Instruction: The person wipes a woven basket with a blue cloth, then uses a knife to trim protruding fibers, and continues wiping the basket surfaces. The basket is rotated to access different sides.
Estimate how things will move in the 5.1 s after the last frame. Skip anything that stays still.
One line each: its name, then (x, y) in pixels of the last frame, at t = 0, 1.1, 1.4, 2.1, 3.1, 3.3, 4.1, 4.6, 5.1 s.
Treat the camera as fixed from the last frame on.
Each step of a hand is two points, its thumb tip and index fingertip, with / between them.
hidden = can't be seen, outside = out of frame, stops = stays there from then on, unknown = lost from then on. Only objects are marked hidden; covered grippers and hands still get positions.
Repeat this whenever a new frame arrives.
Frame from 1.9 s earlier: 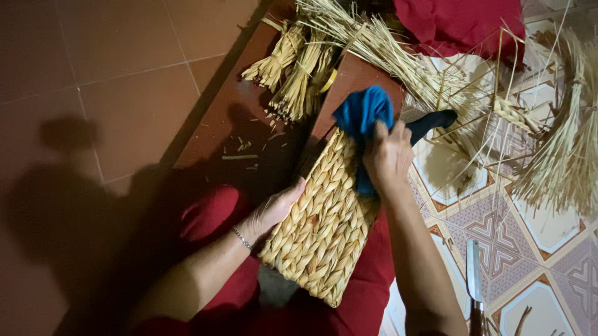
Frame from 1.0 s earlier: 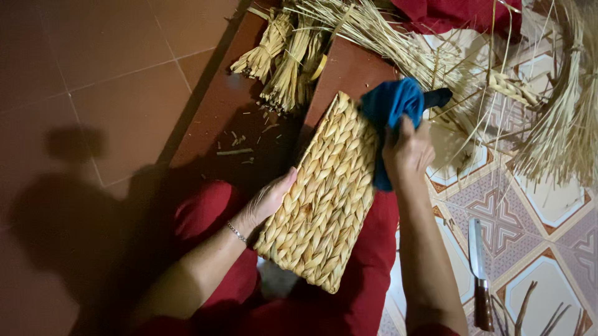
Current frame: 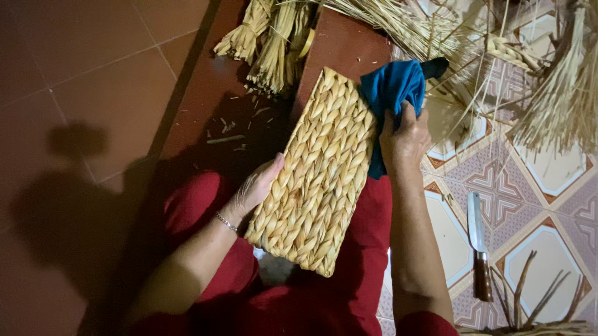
blue cloth: (392, 95) (378, 84) (334, 183) (311, 103) (324, 128) (353, 68) (349, 152) (365, 170) (369, 156)
left hand: (280, 155)/(301, 158) (279, 159)/(300, 160) (273, 153)/(293, 151) (260, 154)/(305, 163) (270, 164)/(300, 169) (271, 164)/(298, 167) (272, 169)/(295, 172) (273, 168)/(297, 170) (268, 169)/(296, 172)
right hand: (389, 110)/(402, 99) (380, 100)/(388, 88) (337, 210)/(340, 184) (324, 117)/(331, 110) (336, 143)/(341, 133) (359, 79)/(369, 77) (354, 170)/(363, 155) (362, 191)/(373, 175) (372, 173)/(385, 161)

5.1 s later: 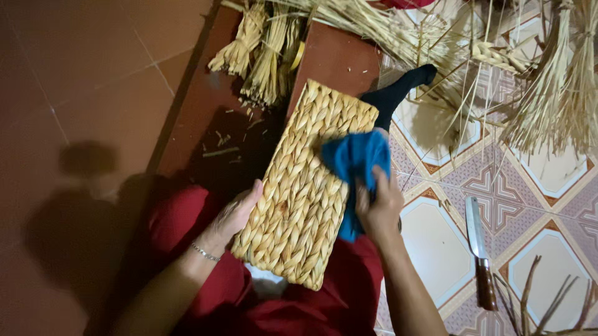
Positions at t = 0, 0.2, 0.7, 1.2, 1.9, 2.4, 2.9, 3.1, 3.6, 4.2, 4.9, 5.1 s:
woven rectangular basket: (305, 185) (302, 188) (315, 197) (351, 119) (344, 134) (337, 150) (357, 138) (348, 167) (357, 135) (350, 167) (374, 140) (361, 176)
blue cloth: (358, 164) (383, 141) (391, 147) (430, 153) (353, 224) (395, 57) (339, 226) (403, 117) (325, 199) (399, 89) (303, 217) (373, 100)
left hand: (258, 182)/(287, 183) (253, 156)/(269, 162) (311, 100)/(324, 98) (285, 114)/(323, 113) (297, 194)/(308, 191) (294, 200)/(293, 215) (283, 185)/(305, 166) (295, 194)/(318, 173) (277, 177)/(301, 160) (289, 183)/(311, 175) (276, 164)/(317, 176) (296, 190)/(311, 172)
right hand: (362, 181)/(373, 168) (386, 147)/(385, 139) (389, 139)/(387, 128) (409, 172)/(418, 155) (369, 249)/(372, 236) (383, 102)/(408, 75) (367, 259)/(363, 244) (404, 149)/(423, 128) (354, 241)/(347, 221) (402, 120)/(421, 99) (333, 247)/(323, 225) (379, 133)/(391, 113)

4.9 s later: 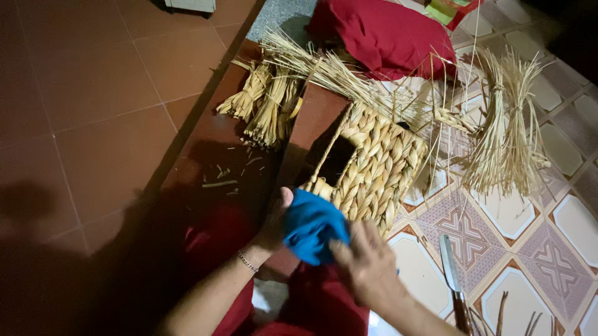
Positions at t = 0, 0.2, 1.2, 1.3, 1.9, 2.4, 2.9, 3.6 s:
woven rectangular basket: (364, 174) (356, 202) (358, 183) (359, 181) (364, 169) (293, 150) (275, 142) (281, 146)
blue cloth: (315, 228) (364, 140) (404, 128) (409, 115) (358, 241) (343, 179) (333, 205) (483, 332)
left hand: (288, 192)/(319, 204) (304, 213)/(315, 200) (313, 187)/(325, 179) (311, 190)/(320, 180) (310, 182)/(318, 177) (226, 163)/(241, 155) (197, 152)/(218, 140) (220, 159)/(230, 149)
right hand: (339, 253)/(332, 233) (370, 164)/(378, 148) (405, 152)/(415, 140) (413, 136)/(420, 128) (376, 257)/(375, 243) (335, 188)/(342, 187) (331, 203)/(339, 207) (496, 333)/(480, 316)

